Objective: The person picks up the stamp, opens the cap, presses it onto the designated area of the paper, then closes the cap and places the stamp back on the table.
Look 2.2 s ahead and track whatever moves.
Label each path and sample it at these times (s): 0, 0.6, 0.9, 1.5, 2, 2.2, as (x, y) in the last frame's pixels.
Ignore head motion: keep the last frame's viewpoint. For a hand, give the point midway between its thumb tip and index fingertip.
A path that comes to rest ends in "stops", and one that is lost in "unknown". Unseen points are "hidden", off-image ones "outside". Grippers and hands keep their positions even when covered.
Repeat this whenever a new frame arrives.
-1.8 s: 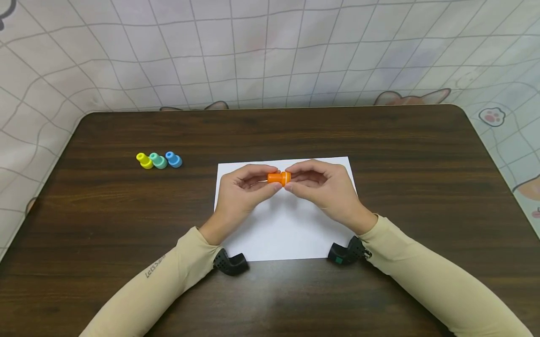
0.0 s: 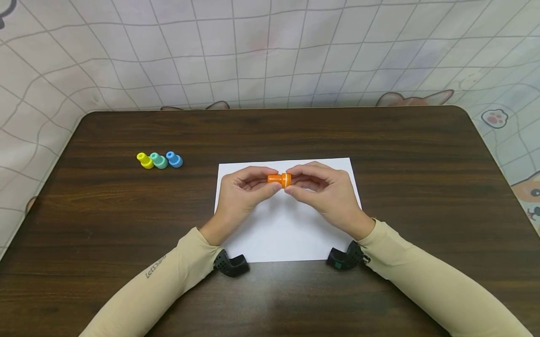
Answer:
orange stamp: (278, 180) (277, 179) (276, 178) (272, 166) (292, 155) (299, 155)
orange stamp cap: (289, 180) (289, 180) (289, 180) (303, 163) (338, 139) (353, 131)
left hand: (277, 180) (276, 178) (276, 178) (272, 166) (291, 156) (297, 156)
right hand: (286, 183) (287, 182) (286, 182) (301, 166) (334, 141) (350, 133)

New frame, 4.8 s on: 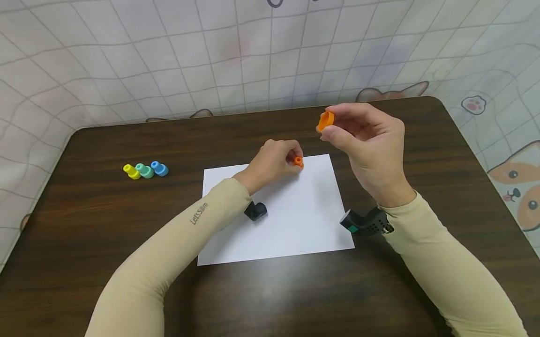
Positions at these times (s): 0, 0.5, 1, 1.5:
orange stamp: (299, 163) (298, 162) (301, 153) (288, 145)
orange stamp cap: (325, 122) (330, 118) (337, 115) (325, 121)
left hand: (297, 164) (298, 164) (300, 155) (288, 149)
right hand: (324, 123) (328, 121) (335, 116) (322, 124)

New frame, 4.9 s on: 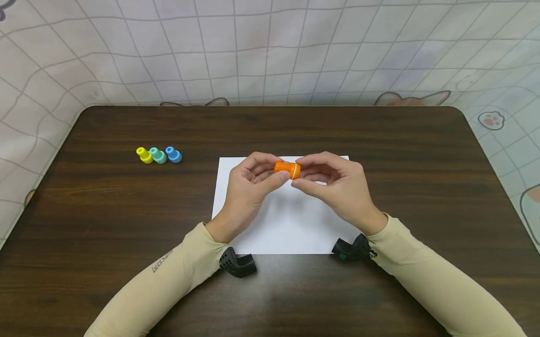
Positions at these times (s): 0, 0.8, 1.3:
orange stamp: (285, 168) (294, 180) (296, 180)
orange stamp cap: (297, 171) (306, 182) (309, 181)
left hand: (283, 169) (292, 179) (293, 179)

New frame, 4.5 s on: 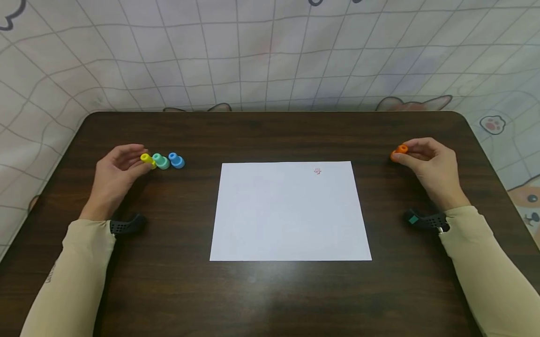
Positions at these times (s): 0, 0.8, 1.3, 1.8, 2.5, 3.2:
yellow stamp: (148, 160) (147, 159) (143, 160) (136, 160) (142, 150) (186, 154)
yellow stamp cap: (153, 167) (152, 166) (149, 165) (143, 165) (151, 154) (197, 160)
left hand: (152, 157) (154, 158) (148, 158) (139, 157) (146, 148) (188, 152)
right hand: (392, 152) (391, 153) (390, 153) (396, 148) (405, 134) (363, 151)

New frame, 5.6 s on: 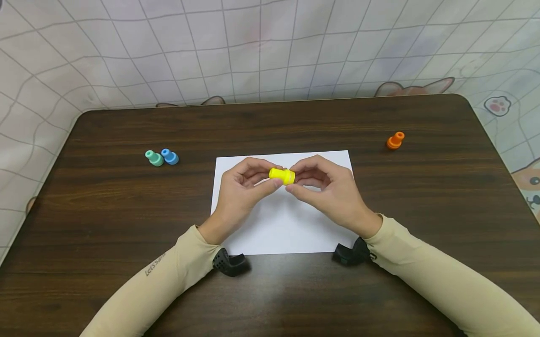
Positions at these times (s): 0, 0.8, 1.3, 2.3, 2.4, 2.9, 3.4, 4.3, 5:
yellow stamp: (280, 176) (281, 176) (280, 178) (278, 177) (279, 177) (276, 175) (277, 173) (282, 166) (296, 153)
yellow stamp cap: (292, 178) (292, 178) (292, 179) (292, 179) (292, 179) (296, 175) (308, 161) (327, 142) (337, 132)
left hand: (277, 175) (277, 175) (277, 176) (275, 176) (275, 176) (274, 173) (275, 171) (281, 167) (296, 154)
right hand: (289, 182) (289, 181) (290, 183) (292, 184) (292, 184) (296, 179) (308, 165) (326, 148) (337, 138)

